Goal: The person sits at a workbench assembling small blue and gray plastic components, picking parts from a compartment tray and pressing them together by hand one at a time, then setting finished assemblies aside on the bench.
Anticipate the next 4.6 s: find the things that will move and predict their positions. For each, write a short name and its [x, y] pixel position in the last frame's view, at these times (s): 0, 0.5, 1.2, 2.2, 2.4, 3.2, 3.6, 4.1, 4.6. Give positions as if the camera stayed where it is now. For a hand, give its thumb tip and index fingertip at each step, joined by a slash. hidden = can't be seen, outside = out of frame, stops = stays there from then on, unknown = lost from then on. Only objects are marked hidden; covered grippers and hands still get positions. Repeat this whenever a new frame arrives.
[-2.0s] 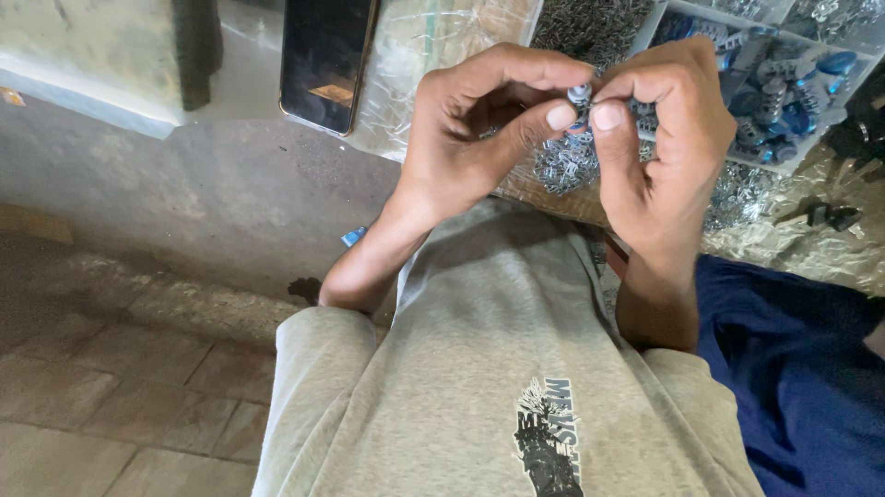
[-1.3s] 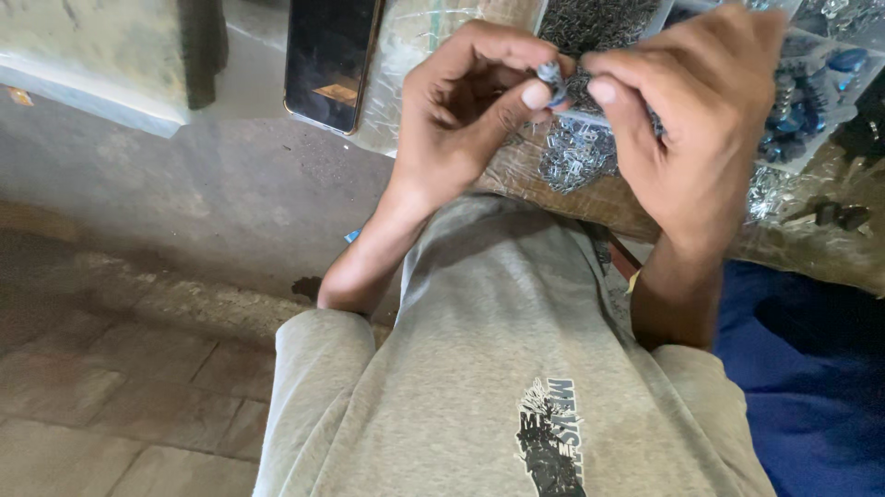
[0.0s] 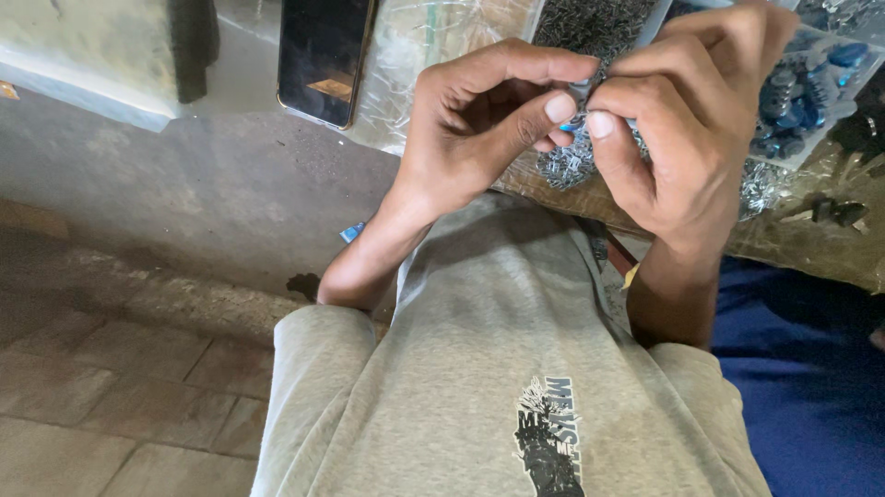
gray lock cylinder with blue cap: [578, 106] [580, 109] [582, 119] [521, 129] [557, 174] [613, 239] [617, 243] [603, 258] [578, 212]
left hand: [564, 111]/[574, 77] [567, 115]/[577, 86] [575, 121]/[586, 93] [516, 133]/[509, 104] [547, 177]/[545, 152] [601, 239]/[617, 217] [604, 248]/[624, 223] [585, 264]/[599, 246] [570, 221]/[585, 195]
right hand: [584, 112]/[602, 98] [579, 115]/[606, 112] [587, 106]/[612, 107] [783, 227]/[790, 232] [780, 237]/[807, 240] [669, 235]/[674, 246] [630, 245]/[645, 240] [587, 263]/[621, 262] [590, 226]/[598, 221]

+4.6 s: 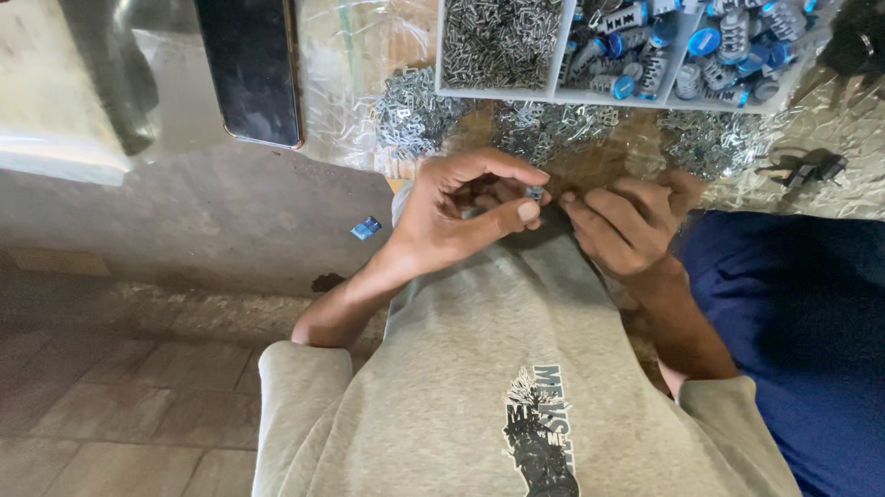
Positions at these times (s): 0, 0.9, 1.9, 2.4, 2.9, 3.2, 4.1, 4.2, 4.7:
gray lock cylinder with blue cap: [534, 197] [541, 211] [538, 212] [524, 207] [420, 173] [435, 187] [421, 177] [415, 174] [448, 196]
left hand: [527, 209]/[539, 178] [533, 220]/[543, 197] [526, 220]/[537, 194] [517, 218]/[527, 191] [413, 180]/[410, 152] [429, 190]/[429, 162] [414, 187]/[412, 160] [412, 187]/[410, 158] [436, 202]/[441, 171]
right hand: [562, 203]/[567, 197] [557, 203]/[571, 184] [541, 209]/[573, 237] [525, 210]/[549, 235] [462, 196]/[472, 148] [474, 197]/[477, 184] [453, 174]/[456, 141] [444, 186]/[459, 148] [464, 196]/[476, 191]

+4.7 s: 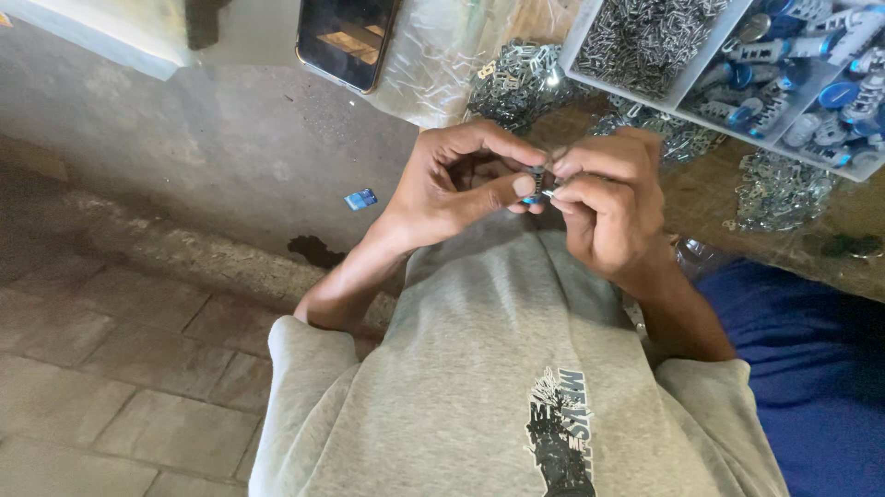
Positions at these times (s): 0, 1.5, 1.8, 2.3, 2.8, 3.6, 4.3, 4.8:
gray lock cylinder with blue cap: [535, 186] [561, 190] [569, 185] [595, 241] [610, 233] [677, 223] hidden hidden
bunch of black-headed keys: [853, 246] [853, 246] [853, 246] [853, 246] [852, 281] hidden hidden hidden
left hand: [522, 189]/[536, 159] [550, 193]/[567, 161] [560, 196]/[573, 166] [586, 254]/[609, 222] [599, 243]/[611, 224] [618, 230]/[625, 195] [616, 183]/[604, 162] [612, 181]/[604, 165]
right hand: [551, 190]/[572, 189] [569, 199]/[586, 203] [553, 208]/[589, 222] [828, 255]/[876, 238] [829, 264]/[837, 258] [754, 302]/[696, 243] [869, 228]/[879, 199] [876, 218]/outside

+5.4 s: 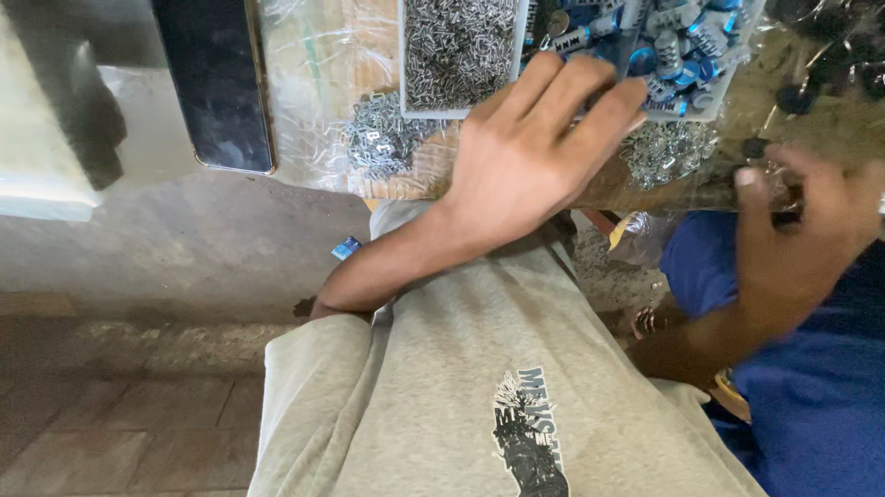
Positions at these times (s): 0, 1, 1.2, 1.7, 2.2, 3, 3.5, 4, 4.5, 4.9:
gray lock cylinder with blue cap: hidden hidden [532, 83] [402, 82] [450, 82] [454, 96] [450, 104] [450, 109] stops
bunch of black-headed keys: [761, 156] [742, 156] stops
left hand: [621, 125]/[622, 96] [628, 142]/[656, 97] [529, 122]/[510, 97] [395, 90]/[377, 66] [440, 92]/[433, 60] [447, 115]/[443, 77] [446, 108]/[444, 70] [433, 119]/[434, 76] [447, 126]/[440, 96] [448, 128]/[446, 98]
right hand: [746, 189]/[775, 175] [740, 62]/[735, 39] [589, 66]/[592, 35] [497, 54]/[514, 58] [477, 68]/[491, 68] [461, 96]/[492, 96] [458, 108]/[477, 107] [482, 98]/[486, 103] [474, 127]/[485, 115] [461, 121]/[488, 115]

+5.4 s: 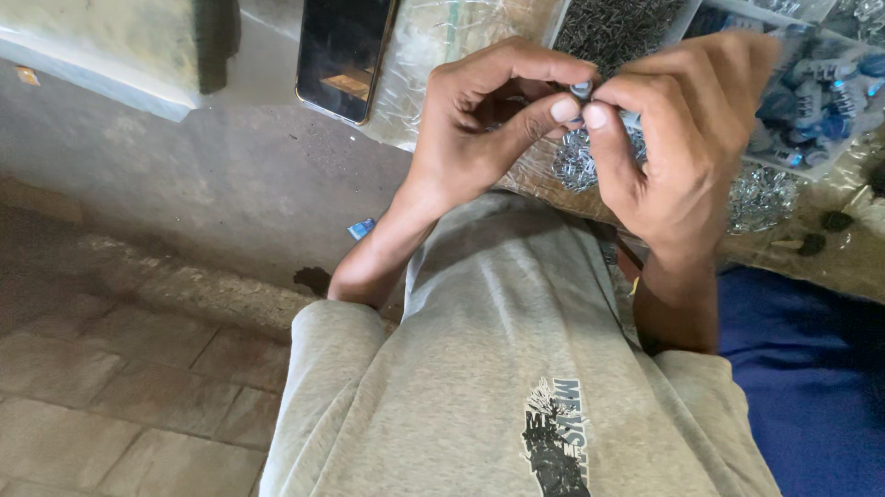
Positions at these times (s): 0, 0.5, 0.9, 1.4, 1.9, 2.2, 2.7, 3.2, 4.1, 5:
gray lock cylinder with blue cap: [579, 99] [588, 108] [570, 92] [592, 93] [594, 98] [587, 88] [592, 195] [613, 237] [604, 254] [587, 241]
left hand: [571, 111]/[578, 79] [570, 125]/[579, 97] [553, 95]/[561, 63] [581, 95]/[585, 62] [582, 100]/[592, 70] [560, 81]/[576, 42] [580, 195]/[586, 171] [599, 240]/[615, 214] [598, 268]/[616, 249] [582, 234]/[599, 218]
right hand: [595, 106]/[609, 98] [579, 124]/[619, 111] [643, 72]/[657, 69] [613, 74]/[631, 81] [641, 92]/[648, 78] outside/[871, 191] [688, 253]/[706, 243] [646, 251]/[657, 263] [600, 261]/[634, 269] [613, 237]/[623, 241]

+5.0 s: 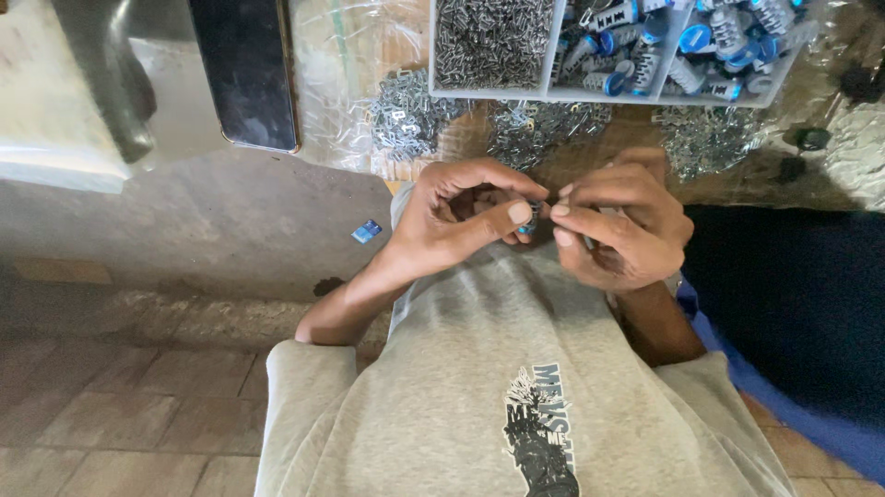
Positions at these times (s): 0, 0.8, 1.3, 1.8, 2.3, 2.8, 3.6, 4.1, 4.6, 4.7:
gray lock cylinder with blue cap: [528, 220] [537, 245] [404, 174] [399, 183] [402, 180] [443, 203] [406, 180] [442, 201] stops
left hand: [521, 213]/[536, 192] [526, 254]/[537, 232] [400, 175]/[391, 150] [393, 187]/[385, 161] [394, 184]/[389, 154] [434, 208]/[441, 176] [402, 192]/[398, 163] [433, 204]/[437, 174] [442, 207]/[446, 176] [443, 208]/[445, 181]
right hand: [556, 209]/[561, 213] [534, 259]/[562, 229] [513, 200]/[516, 170] [450, 188]/[457, 138] [460, 196]/[467, 151] [460, 209]/[472, 209] [450, 192]/[456, 143] [453, 207]/[457, 205] [445, 205]/[461, 217] [439, 211]/[453, 218]

